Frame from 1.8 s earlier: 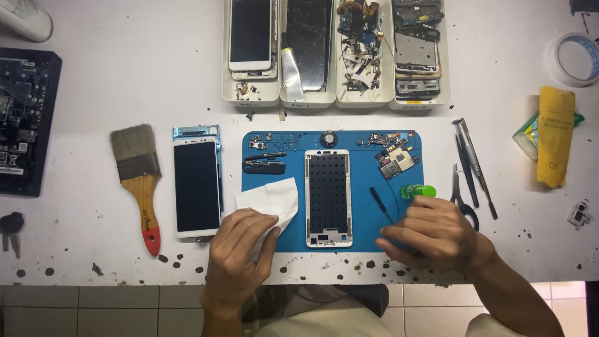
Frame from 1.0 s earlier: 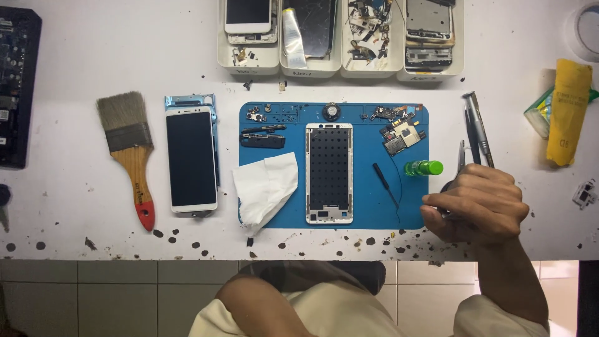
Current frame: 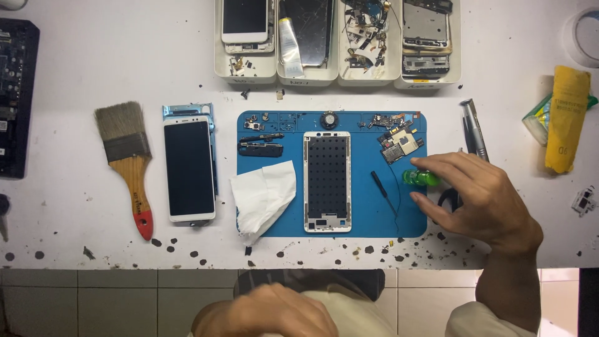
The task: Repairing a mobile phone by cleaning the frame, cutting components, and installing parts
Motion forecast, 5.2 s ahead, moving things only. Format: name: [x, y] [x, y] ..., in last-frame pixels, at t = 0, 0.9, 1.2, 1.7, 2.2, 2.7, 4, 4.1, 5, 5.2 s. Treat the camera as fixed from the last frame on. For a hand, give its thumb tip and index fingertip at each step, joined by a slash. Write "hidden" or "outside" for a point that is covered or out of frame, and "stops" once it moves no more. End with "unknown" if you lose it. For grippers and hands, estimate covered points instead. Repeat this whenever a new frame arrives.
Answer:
white tissue sheet: [263, 197] [263, 197] [263, 197] [263, 197] [271, 179] [271, 182] [314, 277] [313, 273] [307, 245] [304, 263]
left hand: outside [308, 229]/[309, 219] [309, 233]/[308, 219] [311, 233]/[310, 219] [293, 223]/[294, 200] [281, 211]/[282, 189] [289, 261]/[291, 245] [281, 248]/[282, 237] [300, 252]/[269, 201] [281, 268]/[272, 216]
right hand: [414, 197]/[413, 162] [348, 238]/[353, 214] [338, 237]/[343, 226] [340, 235]/[348, 230] [381, 215]/[388, 201] [392, 197]/[395, 190] [348, 259]/[349, 249] [348, 254]/[349, 244] [369, 250]/[374, 243] [361, 273]/[370, 241]

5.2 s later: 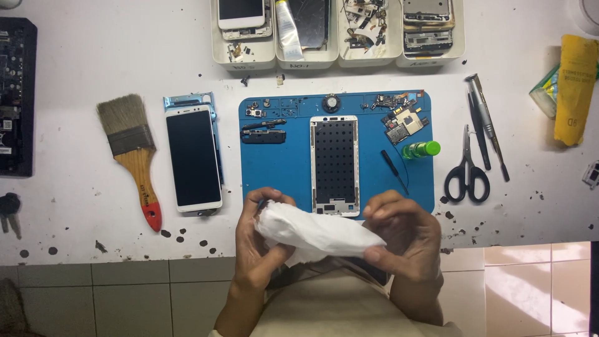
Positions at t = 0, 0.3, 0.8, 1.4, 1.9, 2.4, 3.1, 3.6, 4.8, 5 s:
white tissue sheet: [314, 234] [313, 256] [316, 246] [318, 237] [315, 222] [325, 251] [318, 229] [307, 229] [331, 233] [330, 231]
black-handled scissors: [466, 171] [466, 171] [466, 171] [466, 171] [466, 171] [466, 171] [467, 173] [539, 219] [412, 218] [413, 217]
left hand: [290, 250]/[280, 199] [308, 252]/[309, 217] [298, 244]/[297, 200] [294, 235]/[310, 216] [292, 216]/[274, 173] [327, 257]/[331, 239] [311, 219]/[326, 199] [307, 229]/[317, 203] [336, 233]/[356, 210] [336, 233]/[361, 207]
right hand: [371, 252]/[379, 219] [345, 269]/[321, 208] [343, 240]/[343, 209] [345, 213]/[355, 187] [348, 206]/[356, 181] [335, 249]/[339, 220] [456, 188]/[487, 158] [528, 247]/[561, 182] [428, 265]/[392, 218] [427, 264]/[396, 219]

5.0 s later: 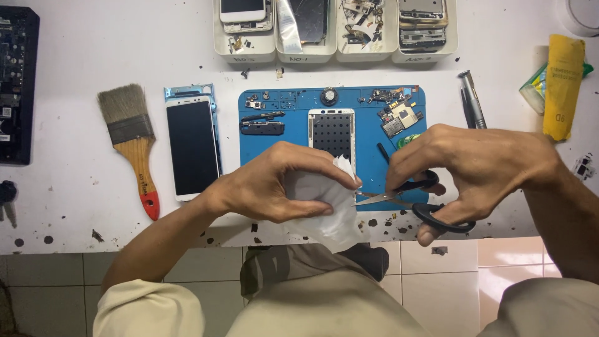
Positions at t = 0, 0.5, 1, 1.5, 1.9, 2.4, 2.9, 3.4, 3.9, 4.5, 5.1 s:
white tissue sheet: [328, 211] [332, 216] [325, 203] [326, 202] [324, 202] [324, 203] [324, 202] [324, 202] [325, 202] [327, 194] [327, 209]
black-handled scissors: [407, 201] [397, 203] [387, 200] [385, 206] [384, 205] [382, 207] [379, 209] [371, 205] [370, 207] [379, 203] [383, 209]
left hand: [333, 213]/[357, 186] [333, 224]/[361, 196] [327, 224]/[356, 195] [329, 232]/[362, 202] [327, 231]/[362, 200] [327, 232]/[361, 201] [328, 232]/[361, 193] [328, 229]/[363, 187] [330, 227]/[361, 184] [326, 210]/[351, 189] [329, 222]/[356, 196]
right hand: [420, 243]/[391, 203] [412, 247]/[379, 204] [400, 233]/[366, 203] [398, 249]/[367, 213] [398, 243]/[365, 214] [391, 247]/[369, 216] [387, 250]/[384, 198] [380, 236]/[352, 177] [375, 239]/[343, 168] [391, 234]/[355, 156] [395, 252]/[337, 150]

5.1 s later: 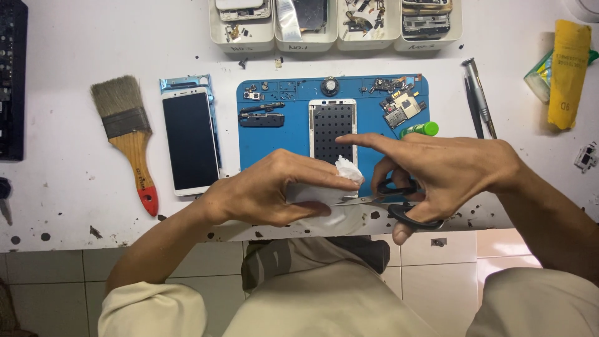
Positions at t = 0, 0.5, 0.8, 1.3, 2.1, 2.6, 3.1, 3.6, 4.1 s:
white tissue sheet: [329, 201] [332, 208] [334, 209] [333, 211] [333, 215] [333, 210] [326, 204] [327, 211] [330, 211]
black-handled scissors: [386, 201] [399, 203] [382, 203] [376, 208] [376, 217] [357, 226] [353, 224] [354, 230] [362, 240]
left hand: [331, 215]/[359, 188] [329, 220]/[358, 190] [333, 222]/[363, 195] [332, 225]/[365, 198] [337, 221]/[363, 179] [337, 220]/[363, 177] [334, 226]/[364, 175] [333, 232]/[364, 165] [331, 237]/[357, 146]
right hand: [399, 244]/[339, 142] [418, 244]/[353, 139] [394, 245]/[332, 142] [389, 246]/[329, 147] [386, 253]/[349, 147] [352, 255]/[358, 151] [346, 253]/[355, 151] [355, 265]/[351, 162] [359, 273]/[360, 168]

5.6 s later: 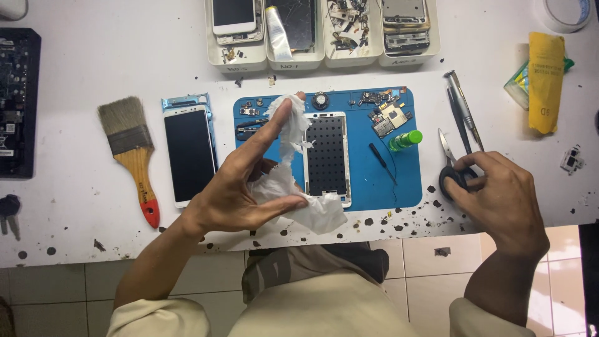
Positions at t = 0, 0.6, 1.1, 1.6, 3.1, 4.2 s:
white tissue sheet: [290, 183] [287, 180] [288, 180] [304, 179] [547, 86] [464, 99]
small scrap of white tissue: hidden hidden hidden hidden [295, 144] [289, 158]
small green bottle with flip cap: [405, 141] [405, 141] [405, 141] [405, 141] [405, 141] [497, 111]
left hand: [305, 203]/[285, 110] [305, 197]/[278, 108] [309, 195]/[281, 107] [327, 190]/[290, 109] [290, 146]/[296, 139] [292, 157]/[292, 147]
right hand: [445, 183]/[455, 169] [443, 180]/[449, 163] [444, 182]/[452, 159] [295, 207]/[331, 155] [440, 139]/[457, 106] [462, 116]/[473, 103]

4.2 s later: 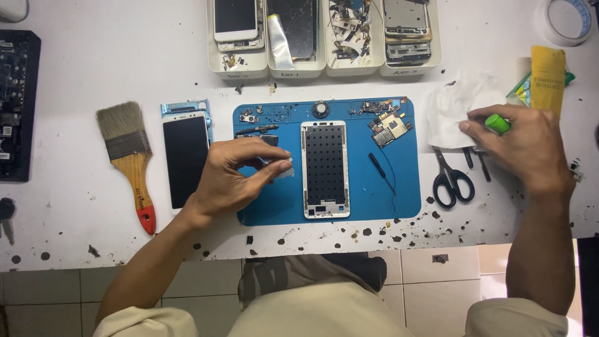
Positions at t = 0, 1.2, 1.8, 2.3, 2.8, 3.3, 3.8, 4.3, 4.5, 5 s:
white tissue sheet: [463, 110] [484, 59] stops
small scrap of white tissue: [286, 168] [284, 175] [287, 170] [288, 166] [293, 170] [295, 180] [292, 168] [301, 175] [304, 180] [346, 153]
small green bottle with flip cap: [496, 124] [449, 100] [406, 134] [397, 133] [406, 133] [409, 133] [384, 131] [371, 145] [367, 150] [358, 156]
left hand: [289, 167]/[290, 157] [288, 172]/[286, 158] [287, 170]/[297, 160] [282, 165]/[299, 157] [283, 166]/[300, 162] [291, 174]/[300, 164] [293, 178]/[292, 160] [299, 179]/[303, 170] [305, 171]/[309, 173] [340, 155]/[347, 147]
right hand: [462, 127]/[473, 114] [441, 115]/[420, 94] [421, 123]/[384, 118] [410, 129]/[377, 119] [412, 125]/[388, 140] [417, 119]/[404, 150] [372, 152]/[366, 119] [360, 162]/[355, 134] [360, 165]/[355, 137] [357, 169]/[355, 145]

